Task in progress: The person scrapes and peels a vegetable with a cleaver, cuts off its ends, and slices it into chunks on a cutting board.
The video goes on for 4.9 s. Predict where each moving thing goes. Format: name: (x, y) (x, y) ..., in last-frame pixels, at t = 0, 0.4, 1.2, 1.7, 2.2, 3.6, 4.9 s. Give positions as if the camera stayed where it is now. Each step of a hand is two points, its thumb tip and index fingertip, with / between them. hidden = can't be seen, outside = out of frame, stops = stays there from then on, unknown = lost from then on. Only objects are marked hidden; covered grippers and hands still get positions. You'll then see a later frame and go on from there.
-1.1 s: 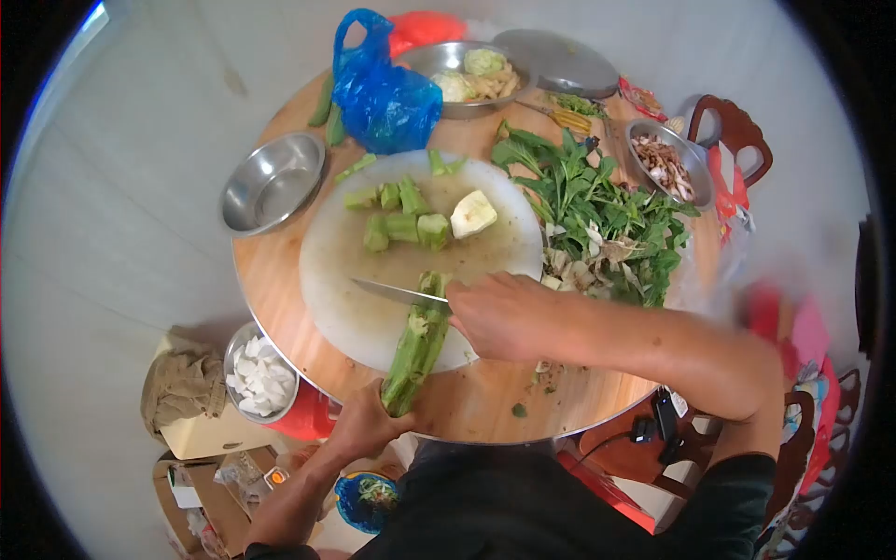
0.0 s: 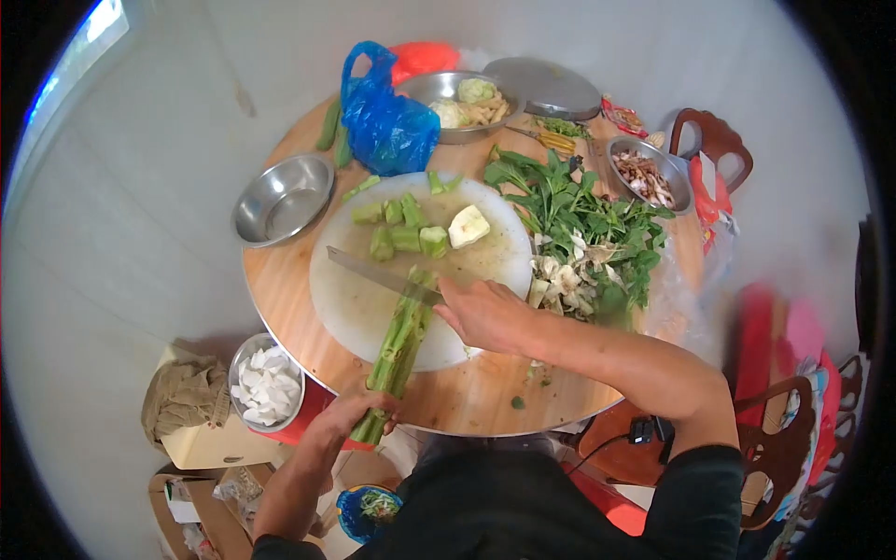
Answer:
steel cleaver: (388, 277) (390, 277) (426, 294) (428, 294) (422, 294) (442, 316) (417, 315)
long green vegetable stalk: (396, 356) (394, 350) (437, 349) (435, 346) (429, 347) (422, 367) (420, 365)
left hand: (394, 402)/(399, 397) (390, 397)/(396, 396) (413, 406)/(389, 387) (415, 406)/(387, 390) (408, 404)/(388, 390) (419, 420)/(388, 407) (401, 414)/(375, 402)
right hand: (443, 312)/(455, 293) (441, 316)/(453, 297) (475, 331)/(492, 315) (476, 337)/(489, 323) (471, 327)/(486, 314) (486, 361)/(501, 352) (462, 343)/(479, 329)

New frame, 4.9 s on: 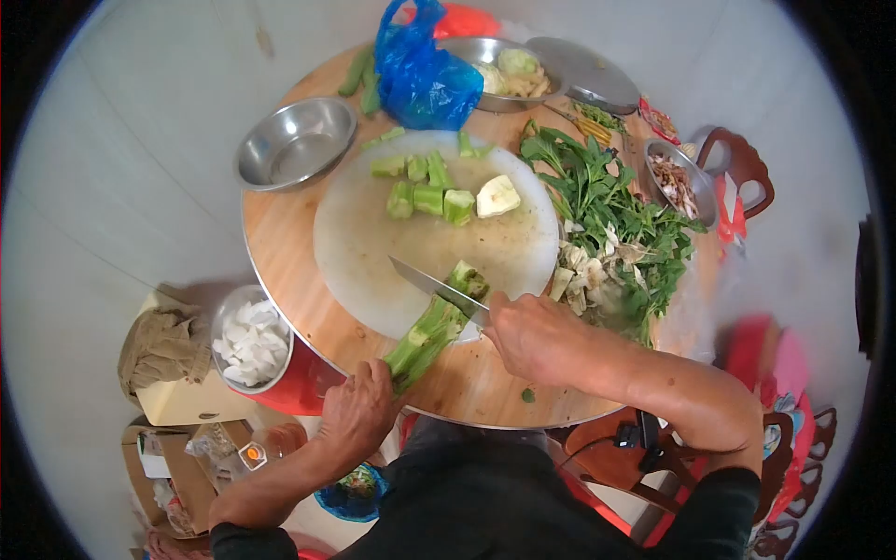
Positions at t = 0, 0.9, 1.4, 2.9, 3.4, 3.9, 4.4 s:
steel cleaver: (441, 290) (561, 200) (594, 209) (493, 228) (452, 271) (442, 268) (461, 246)
long green vegetable stalk: (424, 340) (427, 287) (406, 294) (435, 328) (429, 329) (420, 325) (425, 315)
left hand: (404, 397)/(377, 380) (420, 345)/(381, 323) (351, 209)/(326, 201) (421, 374)/(391, 342) (406, 374)/(380, 353) (391, 368)/(361, 338) (390, 379)/(361, 365)
right hand: (490, 329)/(508, 316) (580, 264)/(595, 264) (599, 267)/(602, 267) (535, 313)/(544, 297) (501, 339)/(516, 325) (493, 334)/(514, 326) (507, 327)/(519, 313)

